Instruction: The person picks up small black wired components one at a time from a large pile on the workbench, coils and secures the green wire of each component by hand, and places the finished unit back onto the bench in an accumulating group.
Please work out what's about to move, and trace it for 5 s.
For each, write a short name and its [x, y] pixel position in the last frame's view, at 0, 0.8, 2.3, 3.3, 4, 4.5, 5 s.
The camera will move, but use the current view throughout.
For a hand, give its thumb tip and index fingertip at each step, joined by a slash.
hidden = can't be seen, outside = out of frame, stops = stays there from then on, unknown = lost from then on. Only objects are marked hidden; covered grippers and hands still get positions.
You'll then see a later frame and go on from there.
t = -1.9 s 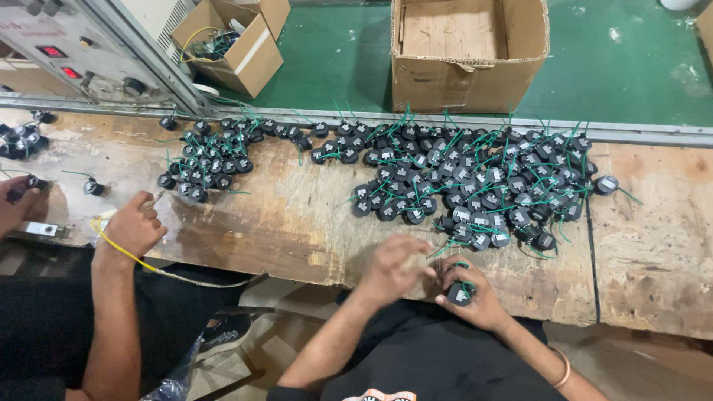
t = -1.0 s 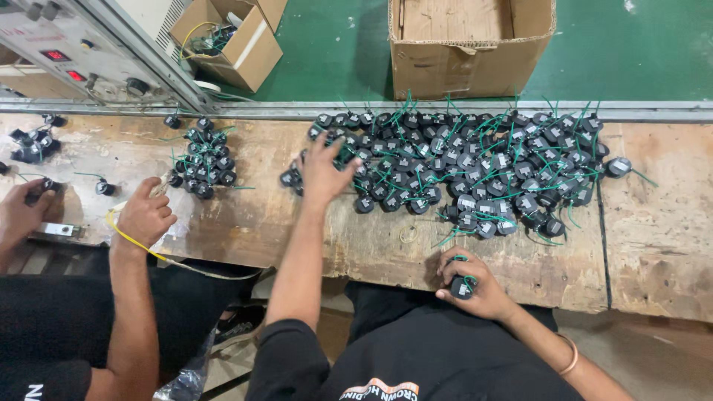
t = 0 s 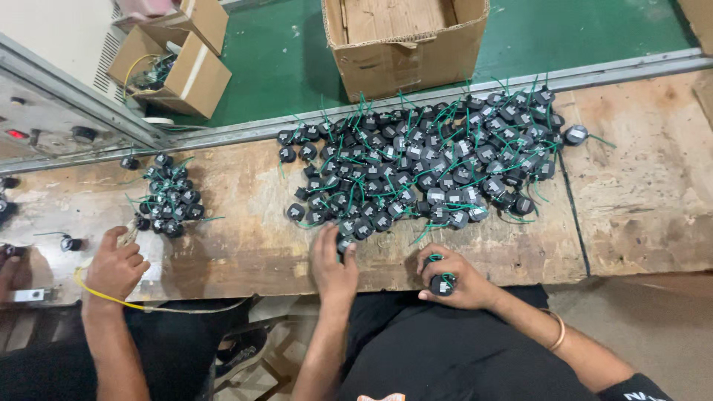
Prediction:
bunch of black components with coiled green wires: [442, 283] [452, 272] [451, 250] [450, 244] [488, 244] hidden hidden
black component with green wire: hidden [344, 229] [370, 243] [430, 255] [469, 256] hidden hidden
left hand: [352, 244]/[336, 225] [333, 233]/[326, 225] [385, 240]/[373, 236] [425, 256]/[418, 248] [379, 238]/[371, 228] [388, 233]/[380, 218] [360, 226]/[352, 214]
right hand: [421, 298]/[431, 286] [424, 287]/[431, 274] [448, 255]/[432, 235] [431, 252]/[424, 225] [483, 260]/[473, 228] [638, 167]/[656, 153] [471, 245]/[468, 227]

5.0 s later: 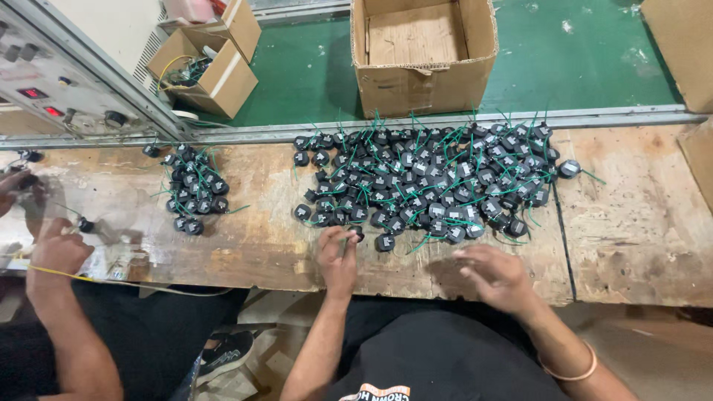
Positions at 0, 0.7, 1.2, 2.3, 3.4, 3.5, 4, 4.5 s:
bunch of black components with coiled green wires: [355, 234] [427, 276] [429, 279] [429, 283] [442, 269] [436, 267] [436, 276] [440, 272]
black component with green wire: [384, 242] [384, 242] [388, 241] [418, 283] [442, 266] [436, 265] hidden hidden
black component with green wire: hidden hidden hidden hidden [336, 226] [396, 262] [431, 280] [439, 272]
left hand: [363, 236]/[356, 224] [424, 283]/[420, 277] [391, 248]/[381, 235] [421, 278]/[409, 270] [336, 226]/[333, 217] [383, 241]/[385, 234] [425, 282]/[425, 274] [401, 268]/[402, 247]
right hand: [467, 266]/[466, 248] [414, 291]/[411, 273] [420, 287]/[414, 268] [419, 288]/[414, 268] [422, 277]/[418, 256] [419, 286]/[416, 252] [412, 289]/[411, 266] [417, 285]/[426, 261]

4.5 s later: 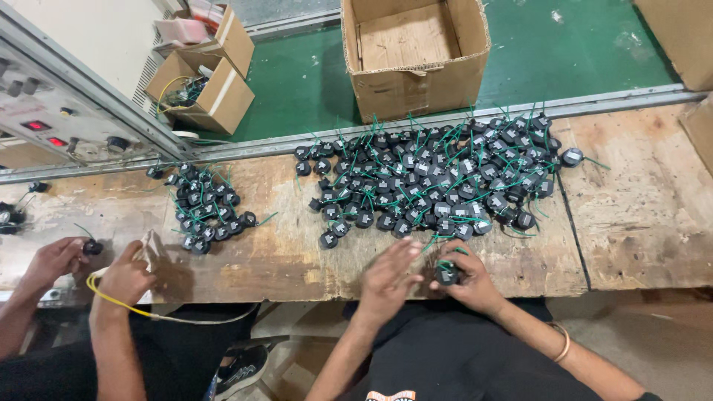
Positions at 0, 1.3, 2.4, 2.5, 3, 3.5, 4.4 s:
bunch of black components with coiled green wires: [448, 272] [454, 280] [457, 262] stops
black component with green wire: [447, 272] [457, 282] [470, 266] [469, 270] [474, 271] hidden hidden
black component with green wire: [328, 239] [438, 273] [451, 256] [450, 261] [455, 262] hidden hidden
black component with green wire: [340, 227] [340, 227] [340, 227] [345, 226] [347, 254] [443, 272] [446, 269]
left hand: [409, 271]/[408, 250] [431, 279]/[429, 270] [344, 230]/[332, 220] [353, 234]/[343, 223] [342, 254]/[346, 237] [439, 260]/[437, 255] [350, 229]/[337, 217]
right hand: [426, 286]/[433, 262] [424, 291]/[421, 257] [451, 272]/[436, 250] [449, 276]/[435, 253] [453, 277]/[439, 253] [444, 271]/[432, 246] [454, 269]/[442, 247]

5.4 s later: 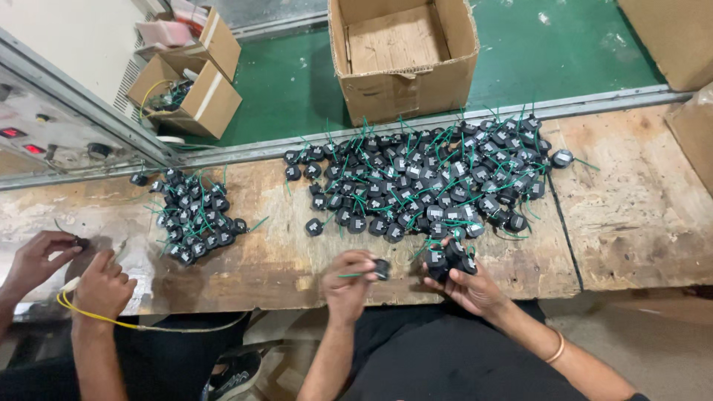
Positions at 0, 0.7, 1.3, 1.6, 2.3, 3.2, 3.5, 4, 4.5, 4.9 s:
black component with green wire: [379, 268] [436, 283] [433, 292] [433, 288] hidden hidden hidden hidden hidden hidden
black component with green wire: [314, 227] [314, 227] [314, 227] [314, 227] [436, 277] [452, 274] hidden hidden hidden hidden
bunch of black components with coiled green wires: hidden hidden hidden hidden hidden hidden hidden hidden [363, 262] [436, 280]
left hand: [377, 268]/[370, 259] [423, 286]/[420, 279] [364, 248]/[350, 243] [331, 227]/[303, 213] [440, 268]/[433, 261] [443, 266]/[441, 256] [374, 250]/[360, 233] [373, 239]/[363, 226] [361, 258]/[362, 250] [429, 262]/[435, 257]
right hand: [448, 270]/[439, 240] [441, 274]/[432, 242] [438, 285]/[428, 250] [442, 280]/[431, 246] [435, 288]/[421, 237] [429, 287]/[428, 230] [453, 286]/[445, 245] [676, 189]/outside [623, 207]/[652, 173] [422, 293]/[409, 266]

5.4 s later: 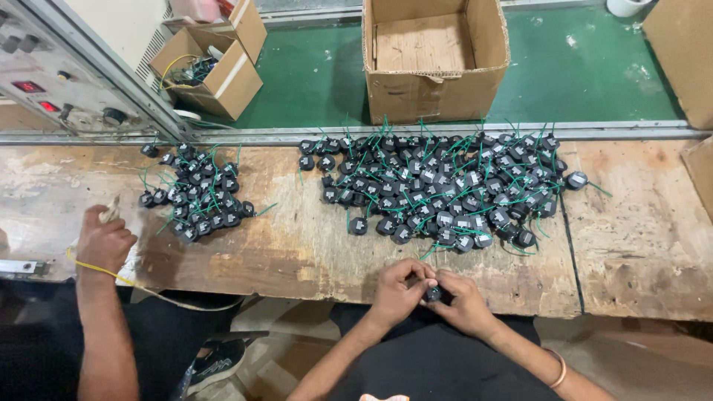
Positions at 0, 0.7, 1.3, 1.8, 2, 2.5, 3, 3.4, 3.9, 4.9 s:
bunch of black components with coiled green wires: [433, 293] [447, 291] [446, 292] [434, 296] [443, 293] [441, 292] [440, 292] [438, 292] [441, 282] [451, 294]
black component with green wire: [358, 226] [400, 256] [439, 284] [430, 297] [442, 294] [439, 293] [439, 293] [437, 293] [441, 278] hidden
black component with green wire: hidden hidden hidden hidden hidden hidden hidden [342, 274] [422, 290] [454, 296]
left hand: [436, 283]/[424, 278] [371, 237]/[366, 227] [446, 274]/[446, 266] [433, 289]/[417, 284] [394, 290]/[382, 285] [328, 262]/[285, 243] [377, 252]/[345, 217] [351, 272]/[342, 264] [411, 276]/[410, 274] [347, 268]/[350, 252]
right hand: [422, 300]/[427, 282] [432, 296]/[427, 276] [422, 300]/[426, 277] [421, 307]/[419, 284] [427, 304]/[428, 287] [429, 302]/[426, 285] [430, 303]/[426, 287] [429, 303]/[424, 284] [425, 297]/[424, 263] [423, 300]/[435, 290]

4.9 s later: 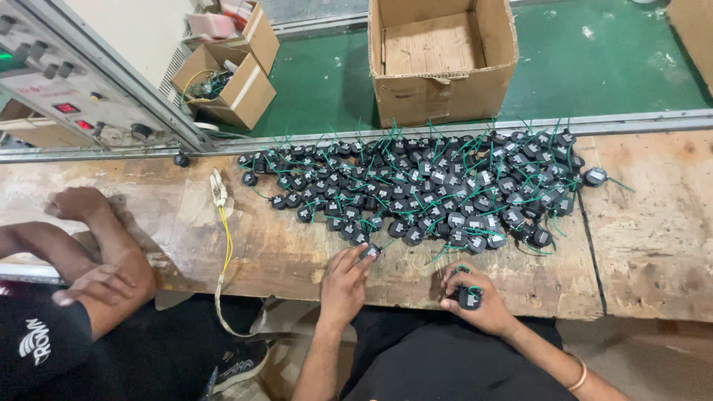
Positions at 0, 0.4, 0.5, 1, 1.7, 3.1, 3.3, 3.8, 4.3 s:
bunch of black components with coiled green wires: [468, 296] [473, 292] [475, 291] [467, 313] [473, 309] [468, 286] [466, 287] [482, 273] [478, 274]
black component with green wire: [470, 299] [476, 294] [478, 292] [472, 316] [480, 311] [484, 293] [479, 295] hidden hidden
black component with green wire: [371, 252] [370, 257] [360, 255] [453, 306] [457, 305] [466, 278] [463, 281] hidden hidden
black component with green wire: hidden hidden hidden [361, 241] [361, 241] [449, 291] [443, 288] [468, 276] hidden
black component with green wire: hidden hidden hidden hidden [397, 231] [397, 231] [397, 231] [398, 230] [454, 278]
left hand: [362, 271]/[365, 255] [381, 266]/[374, 254] [371, 259]/[367, 252] [449, 291]/[455, 287] [443, 302]/[450, 294] [438, 284]/[439, 279] [443, 289]/[430, 285] [411, 244]/[403, 235] [443, 286]/[443, 281]
right hand: [439, 303]/[451, 292] [445, 299]/[455, 289] [446, 300]/[455, 290] [443, 324]/[443, 288] [449, 321]/[450, 292] [456, 302]/[448, 271] [448, 305]/[447, 278] [481, 284]/[473, 255] [475, 292]/[470, 260]

